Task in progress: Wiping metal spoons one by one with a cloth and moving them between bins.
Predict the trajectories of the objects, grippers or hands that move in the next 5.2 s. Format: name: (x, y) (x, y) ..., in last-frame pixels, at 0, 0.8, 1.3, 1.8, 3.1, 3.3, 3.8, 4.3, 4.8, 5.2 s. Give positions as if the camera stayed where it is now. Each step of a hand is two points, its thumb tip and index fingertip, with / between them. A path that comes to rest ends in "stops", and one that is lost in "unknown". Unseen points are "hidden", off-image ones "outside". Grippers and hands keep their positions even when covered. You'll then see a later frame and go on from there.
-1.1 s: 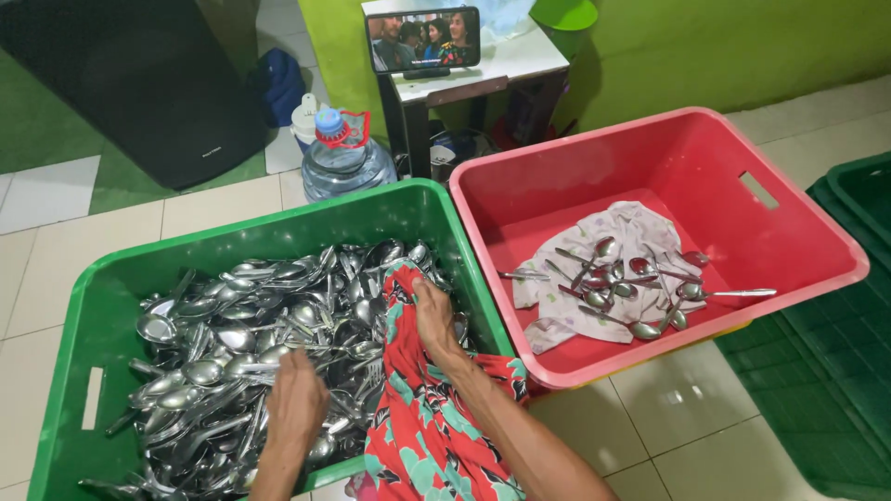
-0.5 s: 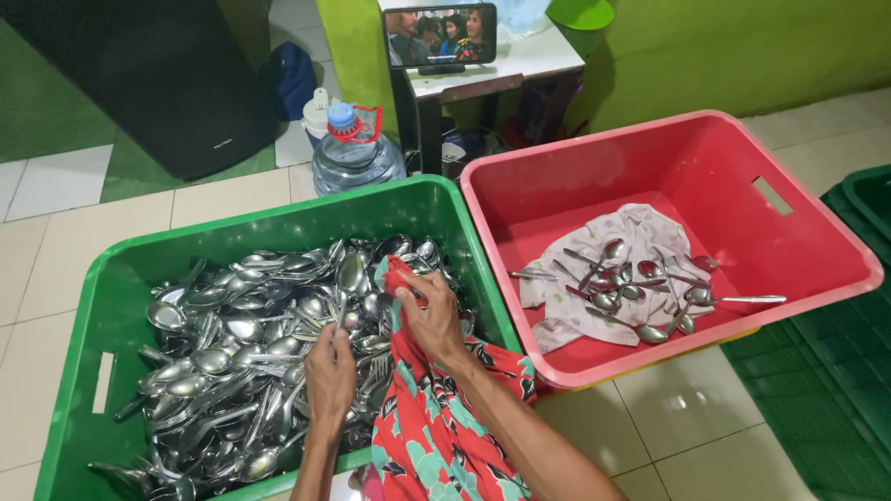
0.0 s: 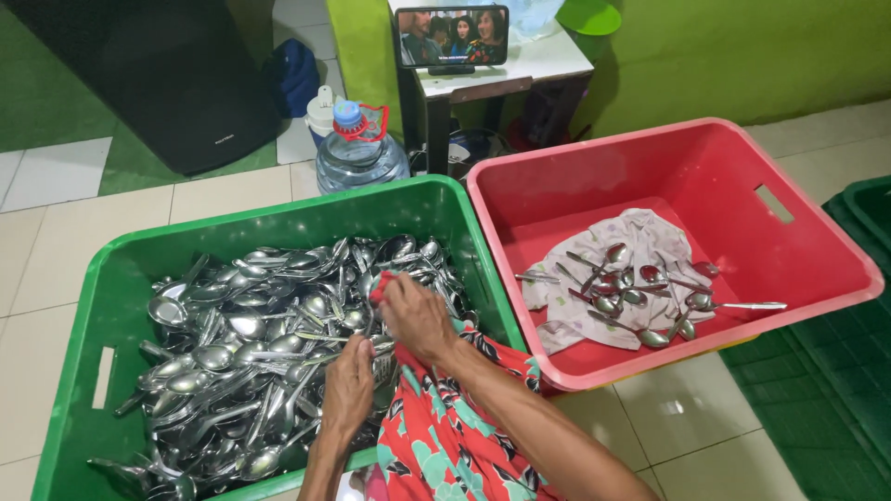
left hand: (367, 343)/(376, 358) (372, 347)/(382, 362) (371, 347)/(382, 364) (371, 349)/(381, 366) (374, 349)/(385, 366) (373, 349)/(384, 366) (374, 349)/(384, 365) (372, 348)/(383, 361) (352, 342)/(363, 343) (361, 339)/(379, 346)
right hand: (390, 297)/(395, 299) (385, 307)/(386, 279) (385, 303)/(381, 295) (388, 306)/(382, 303) (391, 307)/(389, 301) (392, 307)/(387, 301) (400, 295)/(398, 290) (401, 293)/(398, 286) (408, 289)/(406, 274) (378, 310)/(364, 290)

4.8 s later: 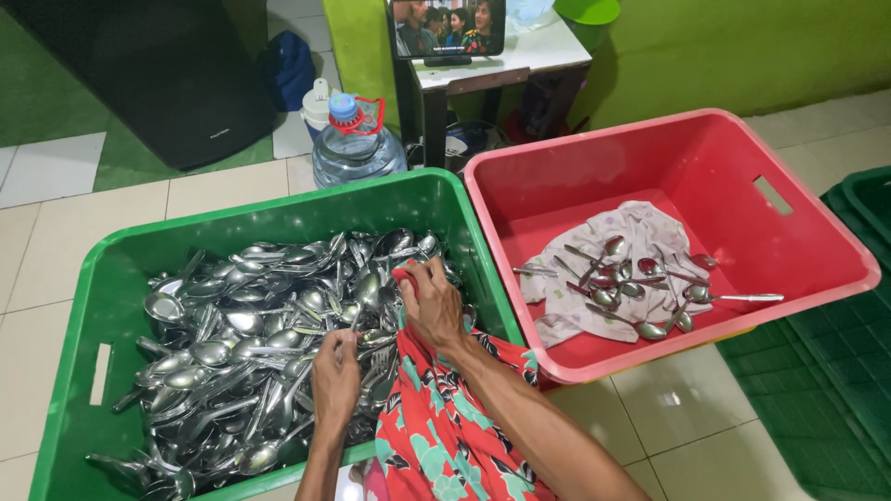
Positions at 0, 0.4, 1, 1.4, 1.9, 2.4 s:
metal spoon: (361, 308) (364, 321) (370, 329) (369, 309) (366, 306) (385, 326)
left hand: (349, 338)/(361, 339) (358, 334)/(376, 341) (366, 344)/(372, 348) (359, 341)/(367, 341) (360, 340)/(366, 338) (378, 345)/(392, 351)
right hand: (406, 284)/(403, 270) (375, 305)/(361, 286) (382, 304)/(366, 298) (418, 272)/(410, 265) (415, 274)/(405, 272) (389, 293)/(387, 288)

